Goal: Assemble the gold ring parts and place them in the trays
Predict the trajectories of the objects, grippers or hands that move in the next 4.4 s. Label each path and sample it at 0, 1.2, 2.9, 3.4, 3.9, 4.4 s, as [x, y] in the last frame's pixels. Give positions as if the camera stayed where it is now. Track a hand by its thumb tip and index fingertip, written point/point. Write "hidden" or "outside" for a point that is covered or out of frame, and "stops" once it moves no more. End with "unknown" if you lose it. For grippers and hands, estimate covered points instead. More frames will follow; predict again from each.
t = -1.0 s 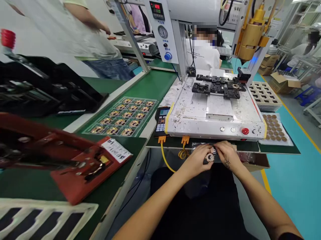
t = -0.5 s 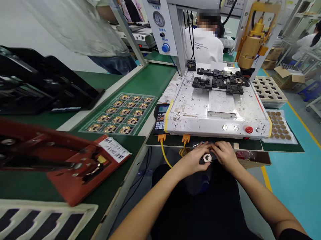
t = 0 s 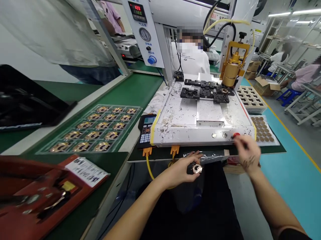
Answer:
gold ring part: [197, 169] [191, 169] [187, 172] [198, 174] [199, 194] [200, 182]
empty clear plastic film: [211, 158] [203, 158] [201, 157] [212, 164] hidden hidden
left hand: [197, 176]/[199, 168] [191, 176]/[195, 169] [188, 178]/[190, 171] [199, 181]/[200, 174] [200, 202]/[201, 192] [204, 189]/[201, 180]
right hand: [232, 142]/[230, 140] [203, 165]/[200, 167] [195, 167]/[193, 168] [225, 167]/[226, 169] unknown

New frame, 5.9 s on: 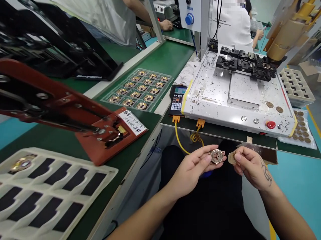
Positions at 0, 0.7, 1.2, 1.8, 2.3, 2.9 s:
gold ring part: [216, 156] [217, 157] [217, 157] [216, 157] [209, 153] [192, 157]
small brown disc: [232, 158] [218, 157] [218, 157] [217, 156] [209, 152] [193, 157]
left hand: [212, 155]/[219, 147] [213, 156]/[220, 147] [215, 158]/[221, 148] [216, 162]/[218, 146] [210, 157]/[212, 155] [194, 160]/[195, 158]
right hand: [235, 154]/[236, 161] [224, 157]/[227, 161] [222, 156]/[225, 161] [218, 159]/[216, 154] [211, 154]/[211, 152] [199, 164]/[187, 154]

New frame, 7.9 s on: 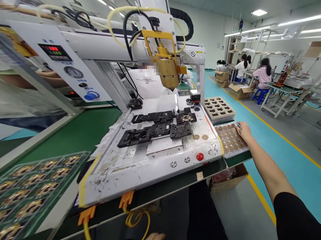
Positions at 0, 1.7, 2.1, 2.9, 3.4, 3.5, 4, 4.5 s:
right hand: [235, 126]/[237, 123] [229, 155]/[228, 159] [225, 155]/[227, 155] [229, 155]/[230, 158] [230, 155]/[231, 158] [230, 154]/[230, 158] [224, 156]/[227, 155] [225, 156]/[226, 158]

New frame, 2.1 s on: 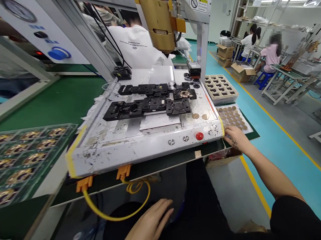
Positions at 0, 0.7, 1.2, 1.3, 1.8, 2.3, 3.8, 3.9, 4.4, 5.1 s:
left hand: [169, 210]/[174, 204] [173, 208]/[178, 204] [174, 208]/[179, 203] [174, 208]/[180, 203] [176, 207]/[181, 203] [177, 206]/[182, 202] [195, 196]/[199, 193] [198, 193]/[202, 190] [240, 131]/[234, 126] [229, 123]/[230, 128]
right hand: [223, 136]/[225, 137] [227, 137]/[227, 140] [228, 137]/[228, 140] [228, 136]/[227, 140] [222, 137]/[225, 137] [223, 137]/[223, 140] [229, 128]/[230, 130] [229, 127]/[230, 130] [233, 122]/[235, 125] [232, 122]/[233, 125]

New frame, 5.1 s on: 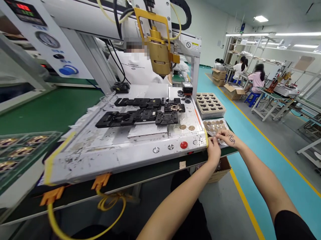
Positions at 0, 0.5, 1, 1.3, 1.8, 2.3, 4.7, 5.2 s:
clear sheet of brown discs: [216, 129] [220, 129] [211, 138] [230, 158] [201, 192] [161, 212] [156, 181] [156, 181]
left hand: [215, 136]/[216, 140] [213, 141]/[215, 142] [215, 142]/[218, 144] [216, 148]/[232, 155] [180, 171]/[205, 172] [106, 221]/[138, 205] unknown
right hand: [216, 134]/[218, 138] [230, 118]/[231, 115] [272, 95]/[269, 94] [225, 179]/[220, 180] outside [182, 218]/[183, 222] unknown

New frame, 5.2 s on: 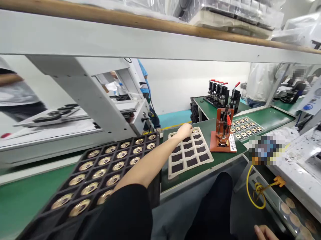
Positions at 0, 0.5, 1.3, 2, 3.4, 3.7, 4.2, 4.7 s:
gold ring part: [196, 131] [225, 143] outside outside outside stops
gold ring part: hidden hidden hidden outside outside outside outside [314, 224]
left hand: [195, 130]/[194, 128] [224, 145]/[225, 145] outside outside outside outside outside [319, 220]/[318, 218]

